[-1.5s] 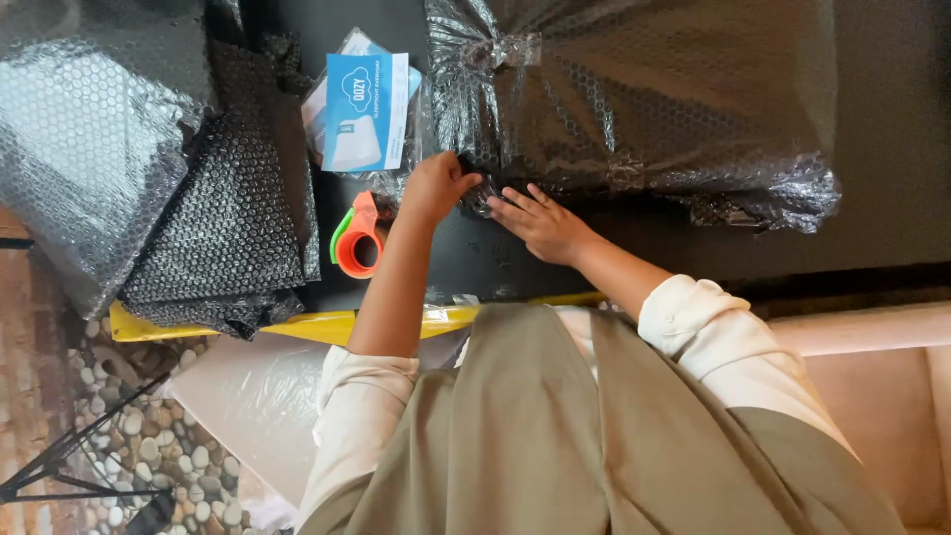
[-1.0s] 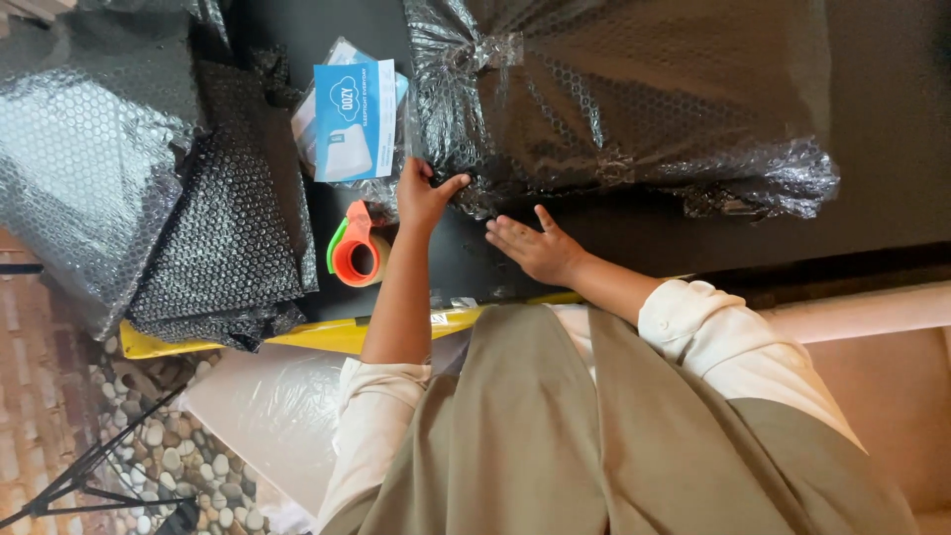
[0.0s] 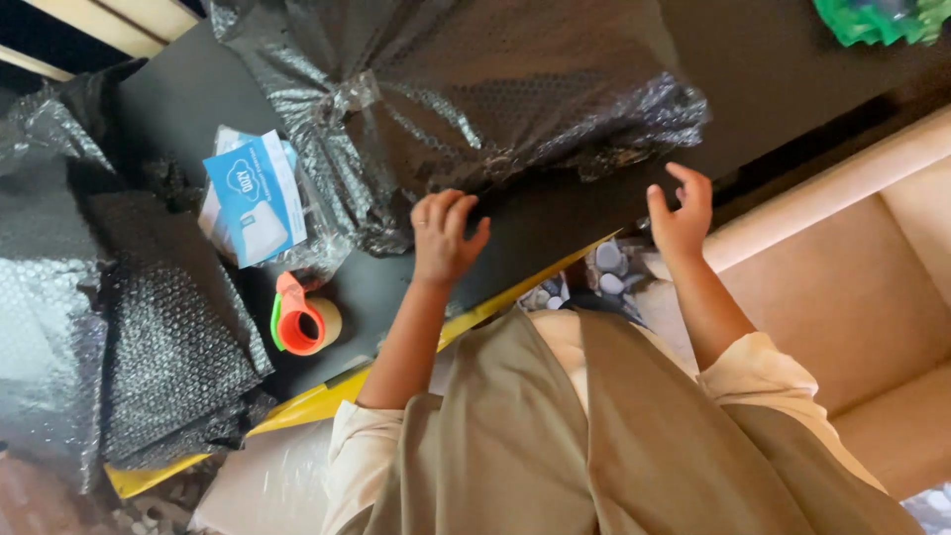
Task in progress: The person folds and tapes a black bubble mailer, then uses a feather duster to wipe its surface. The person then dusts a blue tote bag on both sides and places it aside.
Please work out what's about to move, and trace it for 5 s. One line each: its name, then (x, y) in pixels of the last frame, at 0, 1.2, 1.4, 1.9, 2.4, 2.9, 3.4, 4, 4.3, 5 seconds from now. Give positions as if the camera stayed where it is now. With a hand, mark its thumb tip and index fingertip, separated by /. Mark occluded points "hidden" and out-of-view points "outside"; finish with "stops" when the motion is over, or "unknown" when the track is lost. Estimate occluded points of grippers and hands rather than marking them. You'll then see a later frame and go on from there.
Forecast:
black bubble-wrap package: (468, 97) (453, 66) (453, 73) (469, 64) (482, 63) (500, 87) (487, 108) (502, 116) (501, 116) (483, 92)
piece of clear tape: hidden (401, 334) (401, 334) (401, 334) (401, 334) (375, 358) (356, 376) (378, 405) (419, 387) (646, 125)
left hand: (487, 220)/(474, 198) (641, 155)/(646, 155) (631, 147)/(639, 146) (639, 112)/(656, 90) (652, 118)/(647, 84) (355, 418)/(351, 420) (364, 381)/(336, 372) (387, 420)/(392, 419) (424, 403)/(426, 404) (620, 144)/(618, 131)
right hand: (652, 189)/(669, 165) (644, 170)/(650, 117) (637, 148)/(638, 131) (640, 120)/(649, 112) (643, 89)/(669, 58) (646, 83)/(664, 45) (648, 95)/(671, 77) (647, 99)/(668, 80) (639, 108)/(661, 83) (641, 107)/(668, 86)

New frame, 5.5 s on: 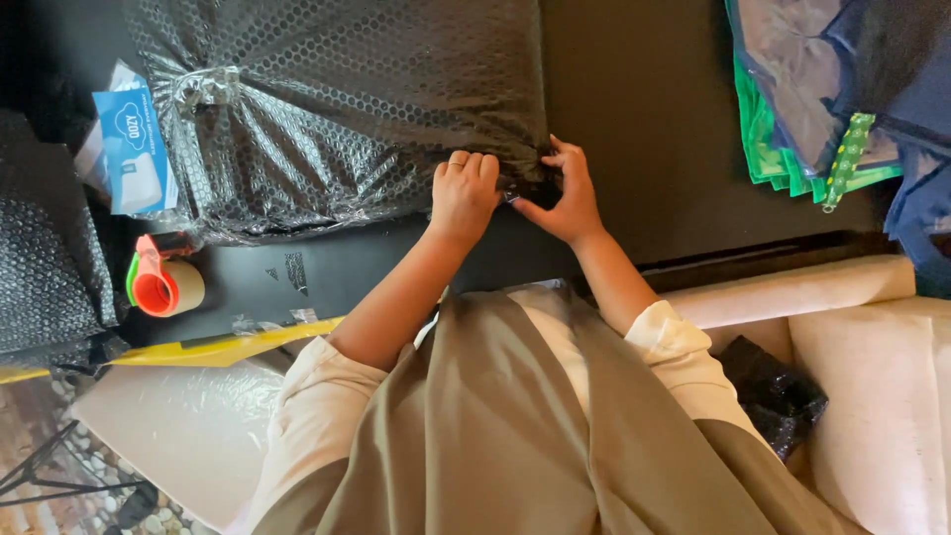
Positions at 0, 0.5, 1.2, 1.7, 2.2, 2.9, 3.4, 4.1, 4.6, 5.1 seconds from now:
black bubble-wrap package: (345, 107) (343, 107) (342, 80) (333, 66) (318, 68) outside (397, 72) (394, 76) (389, 76) (392, 93)
left hand: (494, 194)/(486, 171) (508, 176)/(486, 164) (504, 193)/(461, 138) (417, 193)/(361, 177) (397, 206)/(387, 215) (309, 101)/(276, 100) (327, 228)/(246, 198) (429, 258)/(402, 218) (369, 184)/(373, 182) (327, 187)/(334, 170)
right hand: (512, 200)/(545, 162) (507, 190)/(548, 162) (498, 199)/(550, 159) (547, 108)/(585, 87) outside (628, 85)/(637, 110) (422, 165)/(419, 138) (568, 175)/(616, 159) (556, 203)/(549, 181) (510, 237)/(487, 240)

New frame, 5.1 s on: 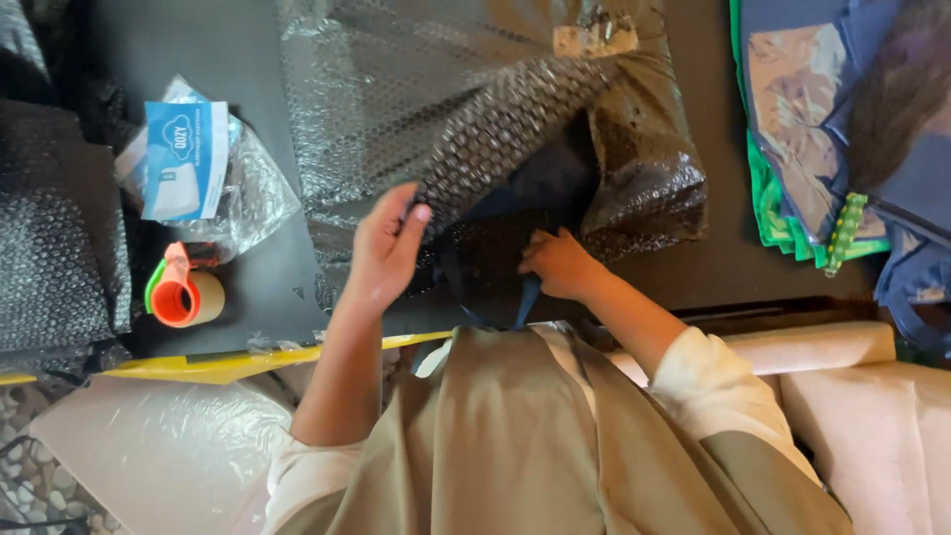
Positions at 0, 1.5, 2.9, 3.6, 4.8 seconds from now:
left hand: (413, 208)/(421, 193) (420, 232)/(420, 211) (494, 290)/(523, 250) (497, 258)/(542, 232) (509, 287)/(525, 233)
right hand: (546, 273)/(522, 275) (544, 277)/(531, 274) (563, 212)/(574, 205) (615, 185)/(610, 184) (526, 219)/(521, 200)

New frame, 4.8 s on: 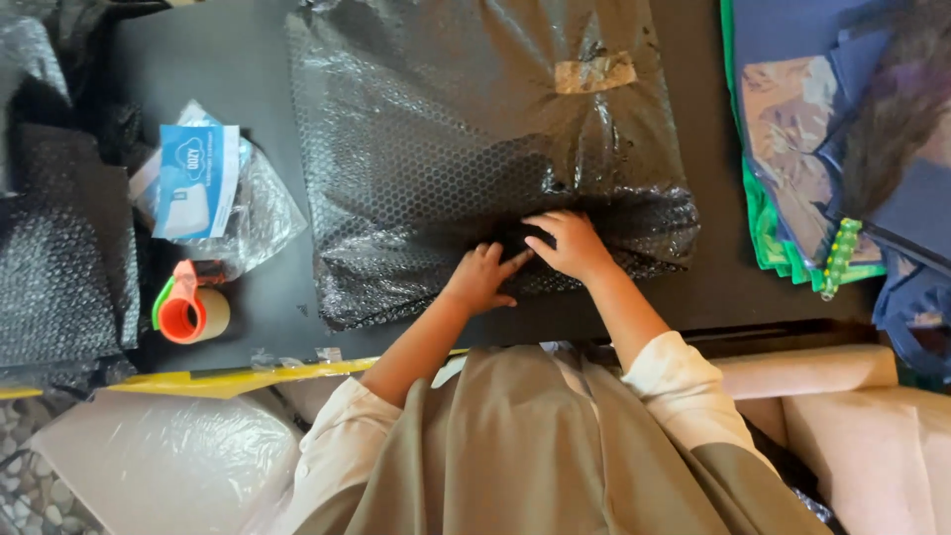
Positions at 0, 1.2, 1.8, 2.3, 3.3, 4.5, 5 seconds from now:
black bubble-wrap package: (490, 149) (486, 131) (480, 122) (478, 123) (491, 164) (460, 168) (464, 168)
left hand: (511, 305)/(527, 252) (504, 274)/(498, 234) (484, 212)/(483, 199) (484, 201)/(477, 191) (223, 386)/(211, 385) (259, 369)/(253, 369) (260, 367)/(263, 368)
right hand: (528, 239)/(524, 221) (556, 215)/(546, 218) (557, 197)/(575, 170) (502, 248)/(495, 221) (496, 261)/(476, 198) stops

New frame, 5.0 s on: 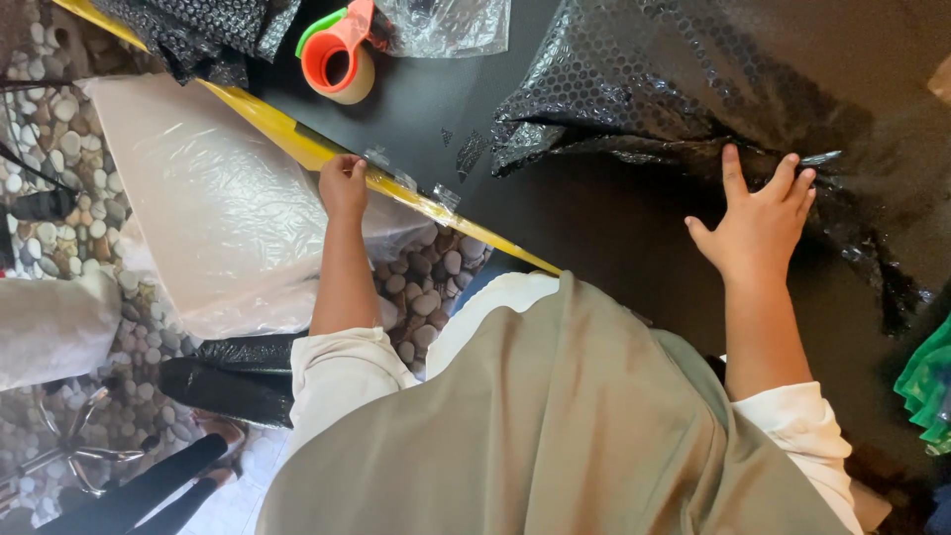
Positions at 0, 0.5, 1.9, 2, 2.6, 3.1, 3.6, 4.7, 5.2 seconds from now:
black bubble-wrap package: (750, 104) (747, 108) (761, 114) (768, 111) (812, 107) (848, 68) (852, 61) (837, 62) (841, 64)
piece of clear tape: (386, 165) (386, 166) (367, 204) (364, 211) (580, 201) (753, 173) (764, 167) (765, 154) (747, 170)
left hand: (361, 161)/(361, 163) (359, 161)/(357, 163) (364, 221)/(362, 215) (359, 231)/(362, 224) (558, 199)/(560, 194) (741, 172)/(751, 152) (738, 179)/(756, 145) (761, 133)/(753, 133) (759, 132)/(751, 131)
right hand: (689, 219)/(731, 147) (689, 219)/(730, 146) (695, 220)/(734, 150) (695, 221)/(733, 149) (760, 226)/(829, 143) (765, 225)/(834, 142) (745, 215)/(822, 146) (752, 172)/(759, 170) (721, 217)/(736, 218)

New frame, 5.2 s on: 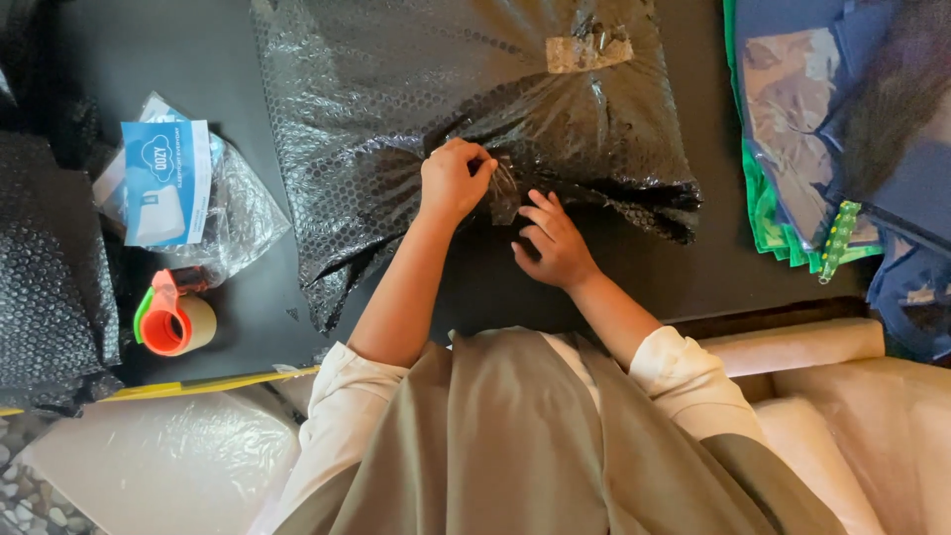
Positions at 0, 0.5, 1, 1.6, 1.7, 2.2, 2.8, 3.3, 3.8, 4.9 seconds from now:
black bubble-wrap package: (473, 111) (478, 115) (475, 118) (472, 134) (469, 139) (453, 150) (430, 150) (429, 151) (412, 176) (401, 184)
piece of clear tape: (323, 358) (323, 358) (323, 358) (323, 358) (323, 358) (323, 358) (323, 358) (323, 358) (323, 358) (286, 419)
left hand: (492, 163)/(487, 165) (505, 166)/(493, 148) (463, 238)/(453, 207) (337, 307)/(317, 293) (338, 299)/(317, 287) (388, 288)/(386, 257) (350, 250)/(316, 241) (330, 235)/(307, 234) (243, 384)/(218, 364) (291, 428)/(298, 447)
right hand: (508, 241)/(519, 233) (528, 260)/(518, 227) (520, 286)/(509, 263) (392, 276)/(388, 278) (404, 285)/(400, 283) (371, 289)/(380, 297) (345, 245)/(348, 217) (369, 259)/(328, 232) (371, 270)/(330, 231) (368, 269)/(329, 232)

